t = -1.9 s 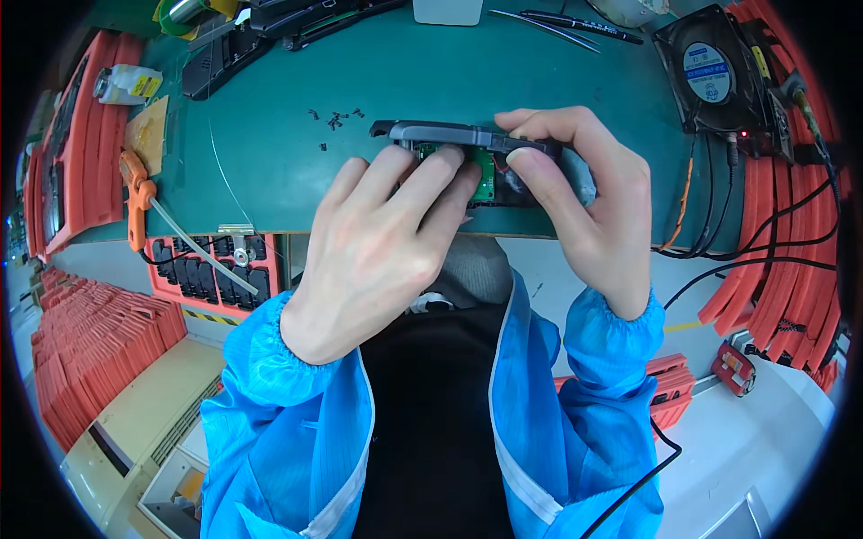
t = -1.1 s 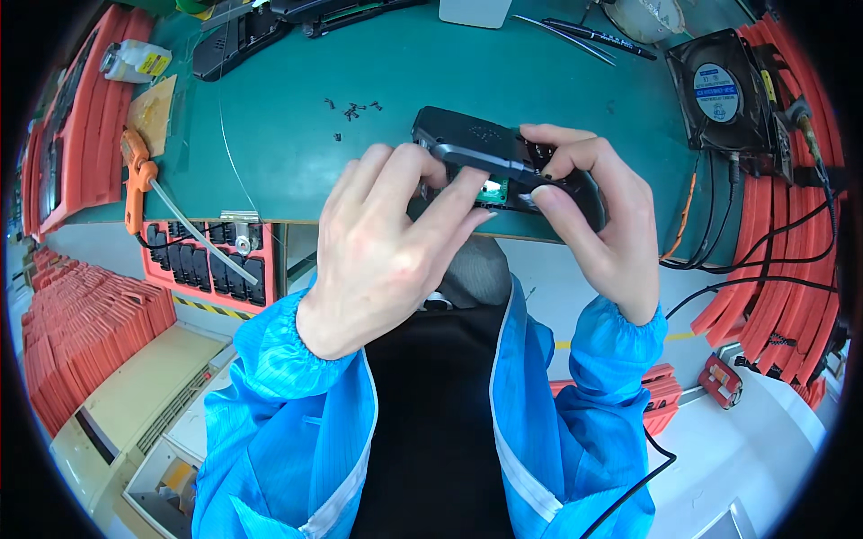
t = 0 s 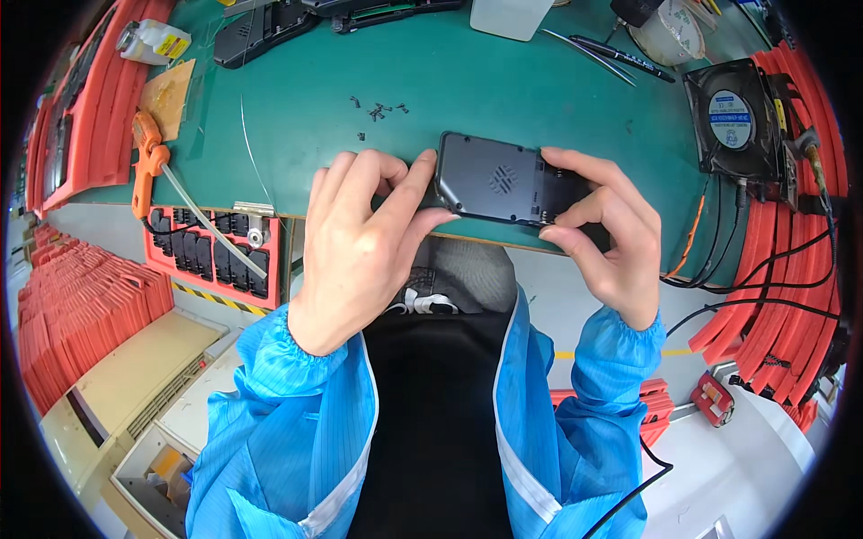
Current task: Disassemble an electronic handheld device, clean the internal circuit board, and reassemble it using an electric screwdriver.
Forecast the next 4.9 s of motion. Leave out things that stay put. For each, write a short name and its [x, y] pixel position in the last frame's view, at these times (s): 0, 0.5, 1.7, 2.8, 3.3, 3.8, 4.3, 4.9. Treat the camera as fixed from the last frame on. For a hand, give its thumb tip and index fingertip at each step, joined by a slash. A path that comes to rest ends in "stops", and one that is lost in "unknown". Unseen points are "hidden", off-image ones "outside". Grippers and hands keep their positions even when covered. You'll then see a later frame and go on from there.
black handheld electronic device: [515, 182] [512, 185] [520, 199] [525, 175] [495, 194] [493, 172] stops
black electric screwdriver: [635, 9] [635, 9] [635, 9] [703, 55] [593, 20] [641, 63] [625, 79] [608, 84]
left hand: [432, 220]/[425, 158] [442, 230]/[458, 158] [478, 216]/[496, 141] [509, 224]/[527, 136] [502, 226]/[497, 186] [425, 135]/[401, 123] [420, 145]/[404, 130] [425, 151]/[413, 131]
right hand: [546, 238]/[570, 228] [528, 238]/[559, 217] [525, 214]/[546, 180] unknown

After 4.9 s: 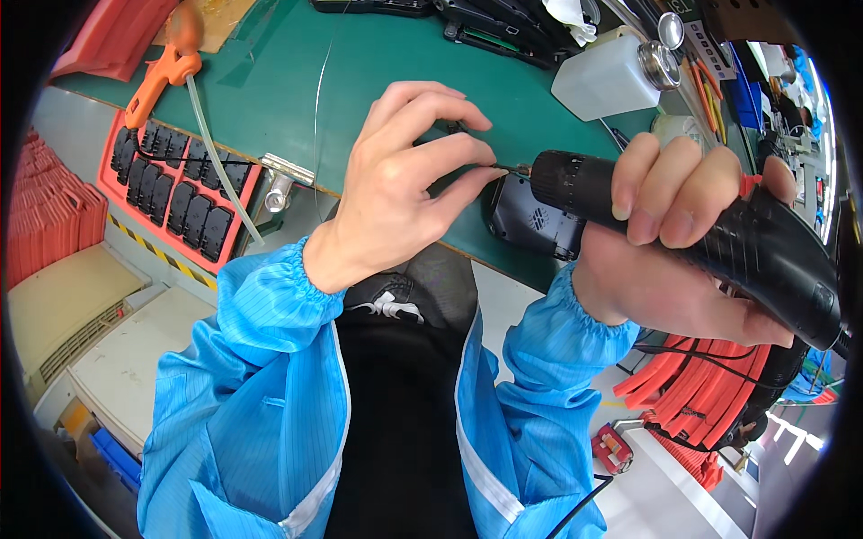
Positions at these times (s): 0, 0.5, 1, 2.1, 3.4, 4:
black handheld electronic device: [535, 218] [534, 218] [538, 217] [543, 225] [409, 128] [468, 160]
black electric screwdriver: [690, 222] [691, 219] [706, 233] [746, 137] [685, 152] [685, 152]
left hand: [475, 176]/[481, 158] [497, 252]/[515, 209] [500, 252]/[522, 207] [494, 256]/[560, 197] outside/[477, 40] [473, 93]/[499, 68]
right hand: [784, 361]/[797, 140] [761, 247]/[748, 104] [776, 273]/[771, 148] [735, 150]/[762, 165] [492, 206]/[497, 192] [473, 345]/[483, 297]

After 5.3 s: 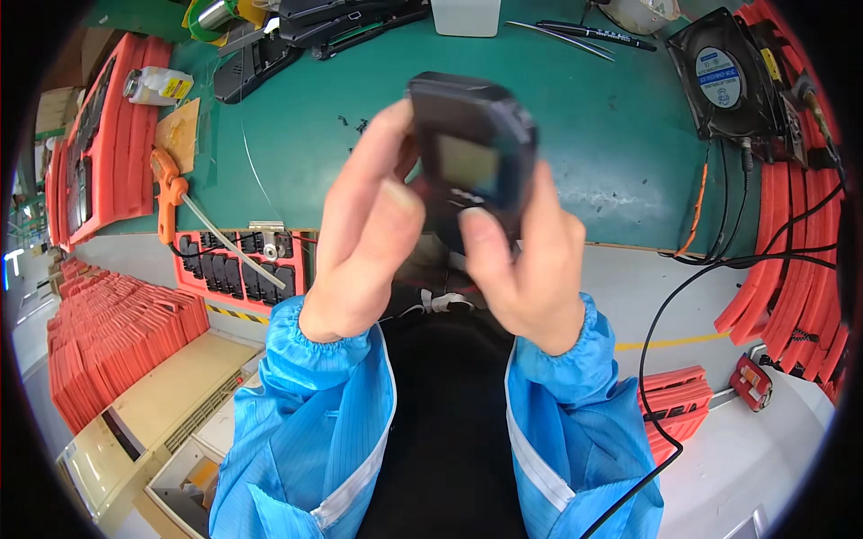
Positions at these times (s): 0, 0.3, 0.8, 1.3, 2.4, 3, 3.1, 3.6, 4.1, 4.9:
black handheld electronic device: [472, 164] [514, 175] [513, 181] [508, 182] [424, 197] [510, 187] [514, 184] [519, 174] [475, 172] [482, 175]
black electric screwdriver: outside outside outside outside outside outside outside outside outside [550, 123]
left hand: [399, 193]/[441, 87] [452, 183]/[457, 91] [467, 194]/[461, 92] [468, 201]/[455, 92] [507, 306]/[456, 133] [516, 230]/[494, 138] [514, 225]/[500, 139] [506, 221]/[507, 136] [478, 239]/[470, 203] [425, 170]/[410, 159]
right hand: [451, 218]/[476, 158] [522, 199]/[493, 148] [518, 214]/[493, 154] [512, 218]/[491, 148] [504, 299]/[511, 274] [695, 23]/[704, 10] outside unknown

